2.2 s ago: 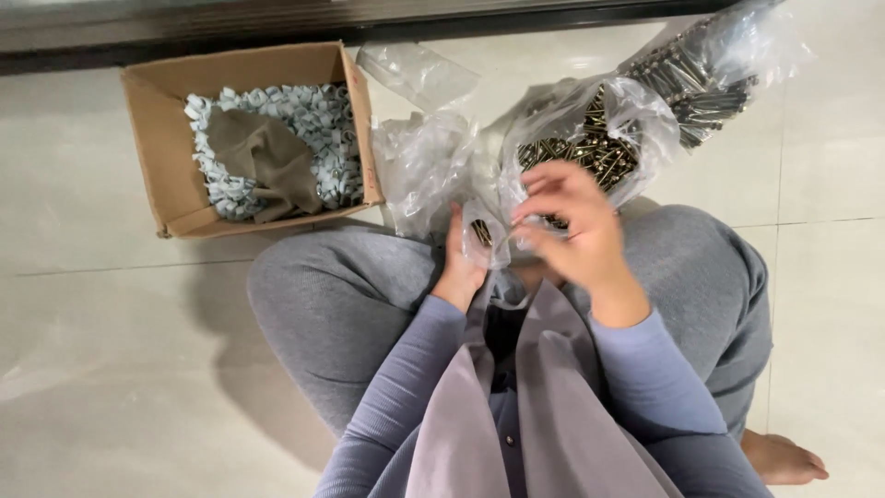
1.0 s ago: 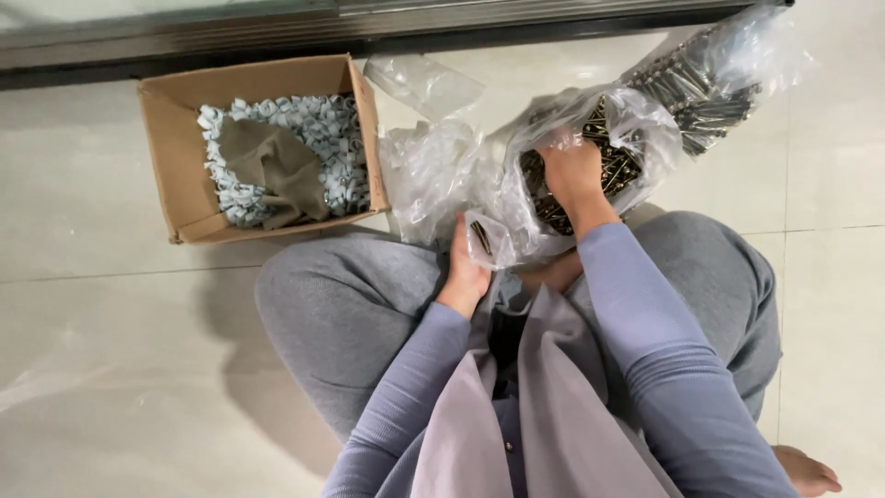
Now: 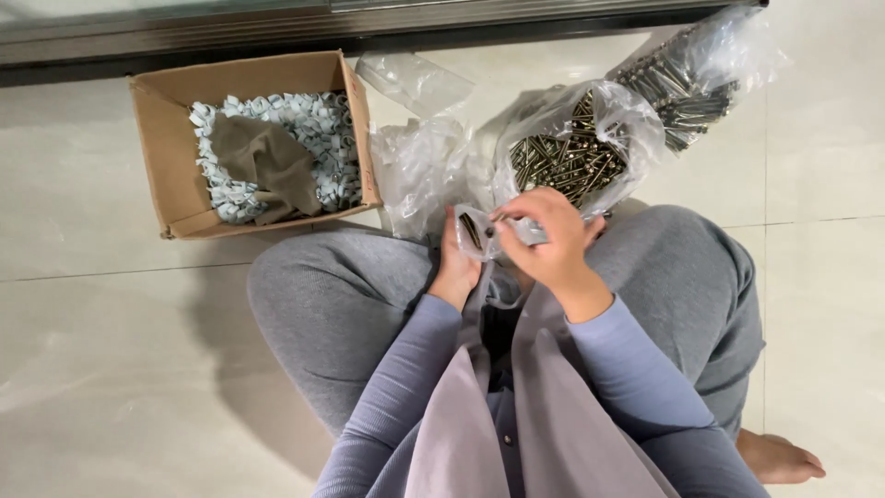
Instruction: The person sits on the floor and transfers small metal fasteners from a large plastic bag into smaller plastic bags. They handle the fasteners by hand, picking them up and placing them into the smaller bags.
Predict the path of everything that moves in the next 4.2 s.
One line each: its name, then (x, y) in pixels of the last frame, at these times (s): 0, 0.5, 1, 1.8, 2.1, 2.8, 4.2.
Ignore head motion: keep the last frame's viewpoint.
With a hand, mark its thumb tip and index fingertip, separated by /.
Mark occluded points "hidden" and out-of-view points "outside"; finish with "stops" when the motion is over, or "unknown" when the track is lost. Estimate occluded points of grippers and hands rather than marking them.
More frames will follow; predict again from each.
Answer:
brass-colored screw: (495, 224) (473, 226) hidden hidden hidden hidden hidden
brass-colored screw: hidden hidden hidden (502, 214) (478, 235) hidden hidden
right hand: (490, 221)/(496, 204) (480, 231)/(472, 231) (545, 145)/(540, 140) (502, 210)/(505, 199) (480, 239)/(491, 237) (581, 204)/(572, 187) (515, 214)/(511, 209)

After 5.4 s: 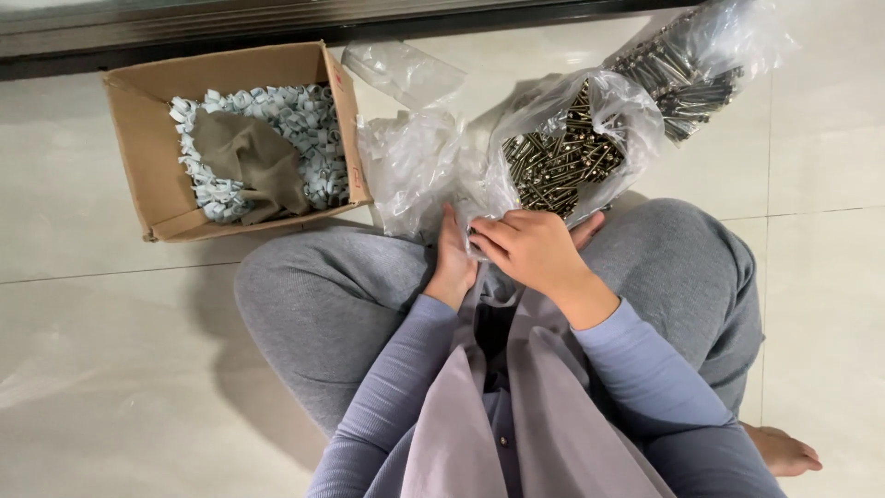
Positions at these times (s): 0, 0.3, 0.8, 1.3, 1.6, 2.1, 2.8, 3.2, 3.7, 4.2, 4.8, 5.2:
brass-colored screw: hidden hidden hidden (531, 159) (480, 236) (473, 226) hidden hidden hidden hidden hidden hidden
brass-colored screw: hidden hidden hidden hidden hidden hidden hidden (532, 198) (488, 222) hidden hidden hidden
left hand: (447, 204)/(485, 202) (444, 205)/(475, 212) (444, 206)/(475, 204) (440, 204)/(473, 202) (444, 203)/(480, 212) (443, 200)/(485, 202) (441, 207)/(471, 200) (433, 203)/(471, 196) (441, 200)/(473, 194) (445, 202)/(470, 193) (444, 199)/(468, 194) (420, 204)/(442, 194)
right hand: (479, 231)/(476, 226) (554, 163)/(547, 156) (546, 198)/(542, 187) (546, 169)/(541, 164) (491, 233)/(489, 230) (482, 235)/(478, 236) (551, 155)/(549, 144) (528, 213)/(528, 187) (493, 246)/(495, 230) (495, 227)/(478, 228) (539, 169)/(532, 169) (512, 183)/(513, 172)

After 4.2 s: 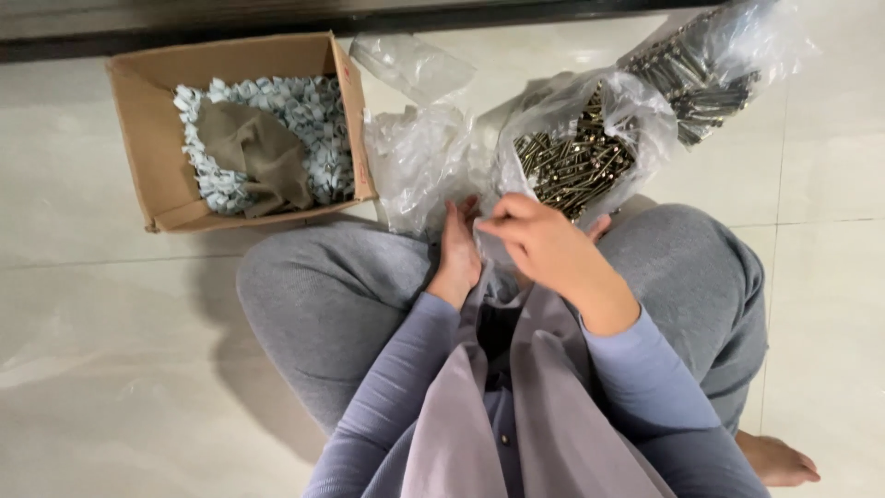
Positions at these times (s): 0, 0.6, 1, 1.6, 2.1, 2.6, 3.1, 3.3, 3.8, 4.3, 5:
small clear plastic bag: (489, 241) (483, 243) (467, 235) (477, 239) (479, 237) (474, 238) (477, 239) (477, 239) (479, 239) (481, 231) (475, 241)
brass-colored screw: hidden hidden hidden hidden hidden hidden hidden hidden (546, 160) (479, 206) hidden
left hand: (450, 202)/(476, 193) (450, 198)/(474, 195) (425, 203)/(448, 193) (433, 207)/(459, 196) (437, 206)/(465, 196) (445, 200)/(473, 196) (445, 204)/(471, 200) (444, 204)/(467, 199) (443, 202)/(469, 198) (448, 202)/(477, 196) (453, 200)/(480, 202)
right hand: (503, 233)/(486, 233) (548, 172)/(541, 172) (519, 185)/(521, 173) (516, 198)/(513, 182) (568, 166)/(554, 160) (574, 171)/(578, 156) (543, 176)/(552, 169) (545, 179)/(547, 171) (542, 172)/(538, 149) (480, 244)/(486, 229) (572, 155)/(570, 147)

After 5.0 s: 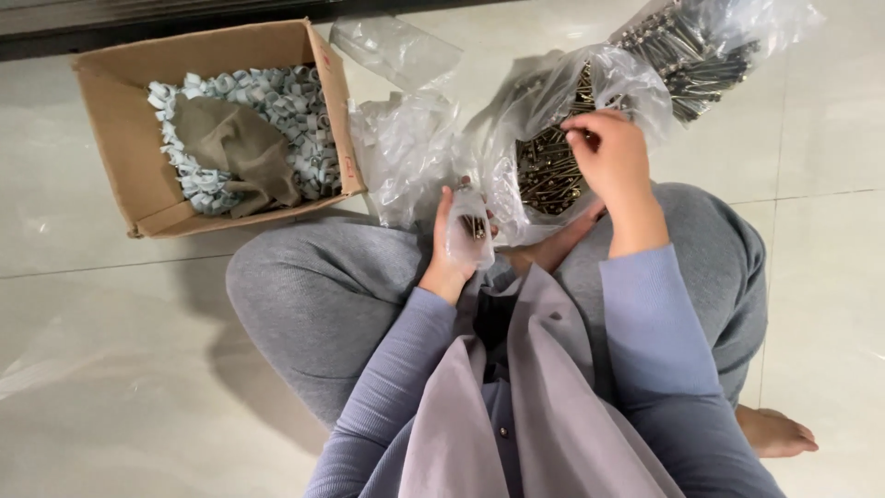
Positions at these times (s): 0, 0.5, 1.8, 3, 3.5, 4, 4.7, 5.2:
small clear plastic bag: (470, 228) (474, 227) (484, 229) (473, 223) (437, 229) (460, 225) (444, 220) (464, 221)
brass-colored screw: hidden hidden (546, 139) (471, 232) hidden hidden hidden hidden
brass-colored screw: hidden hidden hidden hidden hidden hidden (524, 220) (474, 222)
left hand: (446, 187)/(473, 187) (442, 191)/(468, 191) (443, 195)/(475, 187) (443, 191)/(476, 186) (428, 189)/(468, 188) (424, 199)/(462, 187) (450, 193)/(464, 196) (445, 188)/(472, 188)
right hand: (566, 135)/(563, 126) (539, 149)/(544, 140) (537, 154)/(541, 141) (477, 235)/(473, 226) (565, 145)/(560, 136) (537, 147)/(545, 145) (546, 201)/(543, 188) (478, 227)/(479, 232)

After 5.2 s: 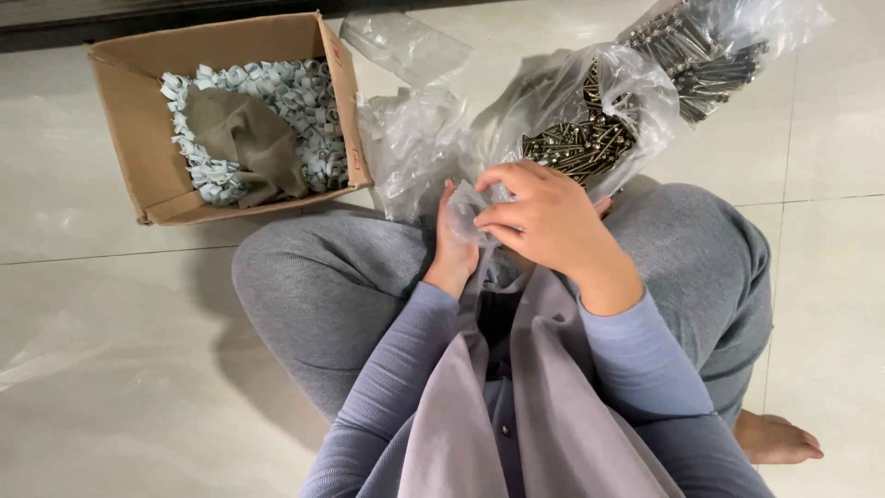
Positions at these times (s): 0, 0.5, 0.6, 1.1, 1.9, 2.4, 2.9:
small clear plastic bag: (469, 214) (484, 218) (480, 226) (473, 228) (476, 229) stops
brass-colored screw: hidden hidden hidden hidden (556, 144) (490, 255) hidden
right hand: (482, 217)/(484, 222) (500, 206)/(491, 208) (485, 219)/(469, 227) (490, 232)/(457, 239) (557, 155)/(557, 149) (490, 263)/(486, 257) (538, 173)/(531, 165)

